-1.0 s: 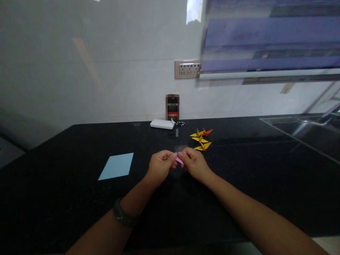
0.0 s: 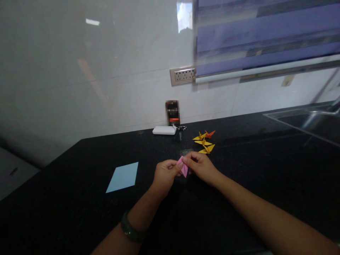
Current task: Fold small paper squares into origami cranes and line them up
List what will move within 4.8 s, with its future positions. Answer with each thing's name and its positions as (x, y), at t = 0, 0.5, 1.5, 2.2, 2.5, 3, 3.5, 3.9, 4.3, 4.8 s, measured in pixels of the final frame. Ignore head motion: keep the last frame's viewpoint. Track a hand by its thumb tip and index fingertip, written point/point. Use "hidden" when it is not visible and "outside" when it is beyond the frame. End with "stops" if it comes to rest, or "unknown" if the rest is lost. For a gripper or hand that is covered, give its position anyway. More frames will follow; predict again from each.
left hand: (184, 163)/(183, 167) (182, 162)/(183, 162) (182, 164)/(179, 162) (184, 163)/(181, 164) (183, 163)/(182, 164) (181, 163)/(181, 166) (182, 162)/(182, 165) (182, 161)/(182, 162) (187, 165)/(188, 168) (179, 158)/(182, 160)

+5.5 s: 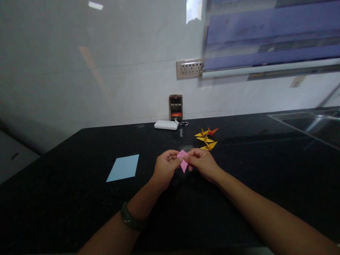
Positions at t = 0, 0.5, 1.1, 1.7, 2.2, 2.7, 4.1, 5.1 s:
right hand: (184, 158)/(186, 160) (186, 160)/(185, 160) (187, 158)/(184, 159) (182, 159)/(183, 161) (184, 158)/(184, 160) (184, 158)/(185, 160) (188, 149)/(190, 155) (184, 158)/(188, 155)

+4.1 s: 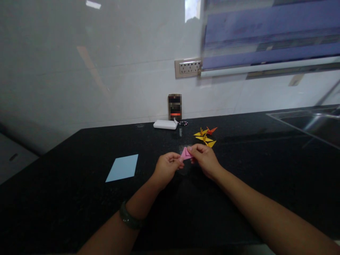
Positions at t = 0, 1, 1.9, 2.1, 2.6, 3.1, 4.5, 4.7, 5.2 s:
pink origami paper: (185, 154) (181, 155) (182, 154) (181, 152) (181, 150) (181, 149) (180, 151) stops
left hand: (186, 159)/(184, 160) (182, 155)/(180, 157) (184, 156)/(181, 155) (185, 157)/(182, 154) (177, 151)/(181, 152) (177, 151)/(181, 152) (177, 150)/(181, 152) (179, 152)/(181, 150) (181, 154)/(183, 154)
right hand: (188, 148)/(190, 154) (183, 158)/(187, 154) (187, 150)/(186, 154) (186, 152)/(186, 155) (188, 150)/(187, 154) (190, 151)/(188, 149) (187, 150)/(185, 153) stops

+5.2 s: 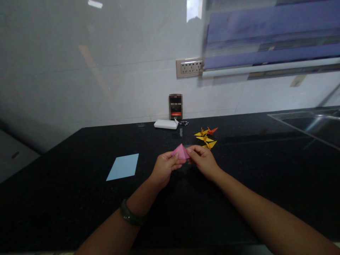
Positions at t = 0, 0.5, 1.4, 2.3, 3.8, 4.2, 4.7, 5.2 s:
left hand: (181, 153)/(184, 154) (181, 153)/(184, 155) (182, 151)/(184, 159) (183, 152)/(185, 156) (187, 162)/(185, 153) (185, 158)/(184, 153) stops
right hand: (187, 150)/(186, 154) (187, 150)/(185, 155) (183, 159)/(181, 158) (184, 158)/(179, 158) (184, 159)/(184, 160) (185, 156)/(180, 155) (185, 154)/(180, 160) (186, 156)/(178, 162)

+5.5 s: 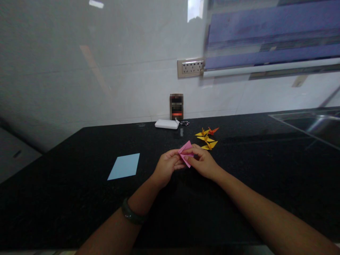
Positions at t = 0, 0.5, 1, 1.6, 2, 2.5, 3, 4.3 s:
left hand: (183, 155)/(186, 152) (179, 149)/(184, 152) (177, 149)/(182, 151) (186, 157)/(185, 156) (187, 158)/(185, 157) (184, 156)/(183, 153) (177, 149)/(181, 152) (185, 155)/(182, 158)
right hand: (186, 157)/(181, 155) (186, 156)/(183, 163) (182, 167)/(178, 156) (186, 155)/(185, 156) (187, 152)/(185, 156) (184, 161)/(177, 155) (186, 156)/(178, 155) (186, 153)/(187, 148)

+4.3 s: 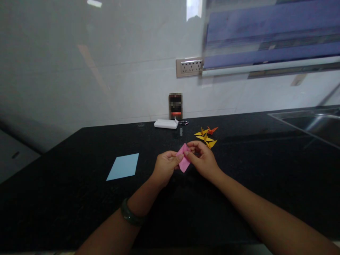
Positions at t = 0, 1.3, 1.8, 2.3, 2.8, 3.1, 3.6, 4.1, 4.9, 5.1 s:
right hand: (186, 153)/(186, 148) (184, 160)/(185, 163) (184, 156)/(186, 158) (185, 151)/(187, 158) (182, 154)/(184, 158) (183, 154)/(184, 158) (185, 154)/(187, 159) (187, 156)/(186, 159) (187, 155)/(184, 156) (187, 156)/(184, 157)

